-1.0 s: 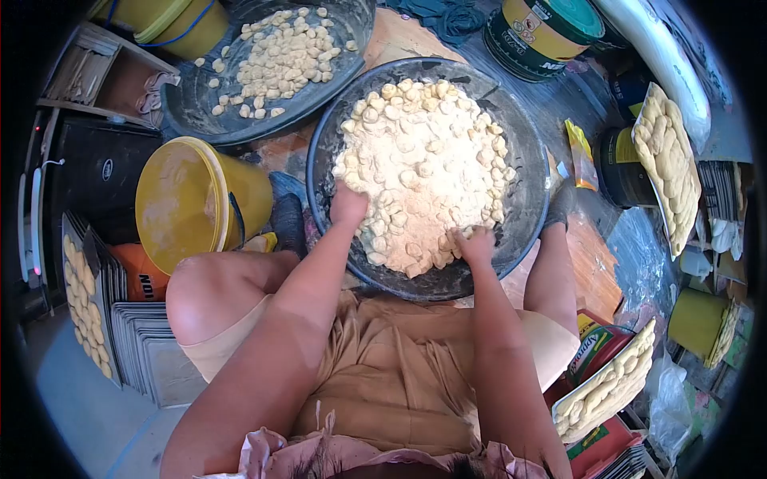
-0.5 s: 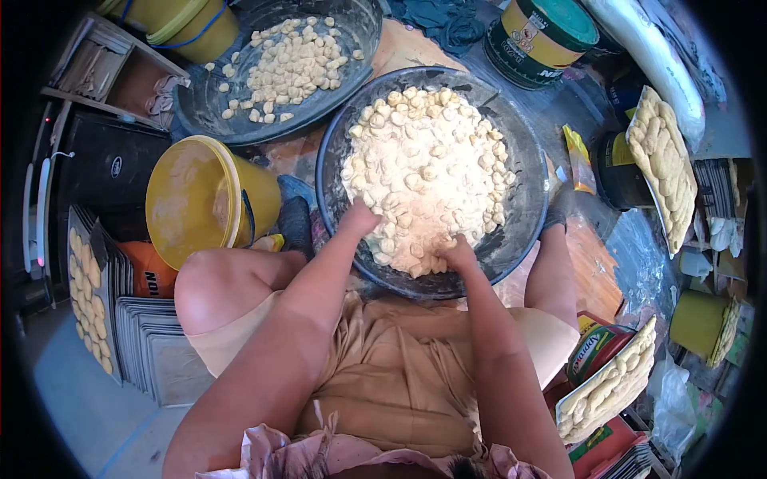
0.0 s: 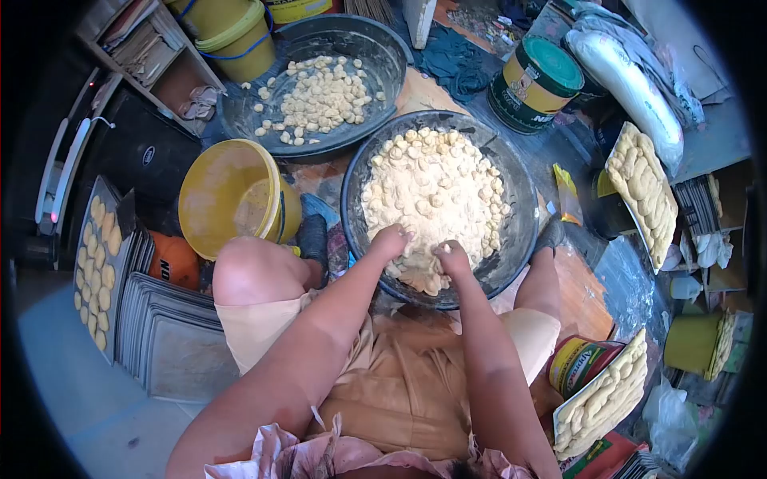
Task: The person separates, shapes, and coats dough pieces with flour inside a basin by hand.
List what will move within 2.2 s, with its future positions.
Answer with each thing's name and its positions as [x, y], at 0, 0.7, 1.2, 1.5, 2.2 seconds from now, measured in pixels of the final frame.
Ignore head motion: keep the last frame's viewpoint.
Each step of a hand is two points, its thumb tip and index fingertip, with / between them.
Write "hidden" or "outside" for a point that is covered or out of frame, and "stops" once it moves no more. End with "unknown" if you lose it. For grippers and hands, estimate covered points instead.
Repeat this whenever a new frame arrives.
small floured dough piece: [445, 248] [457, 252] [493, 251] hidden hidden
small floured dough piece: hidden [440, 243] [427, 239] [423, 241] hidden
left hand: [414, 237]/[403, 235] [461, 255]/[457, 239] [443, 236]/[439, 236] [430, 231]/[428, 220] [500, 390]/[499, 374]
right hand: [432, 253]/[440, 245] [440, 265]/[453, 246] [490, 248]/[490, 239] [482, 292]/[496, 260] outside/[467, 478]

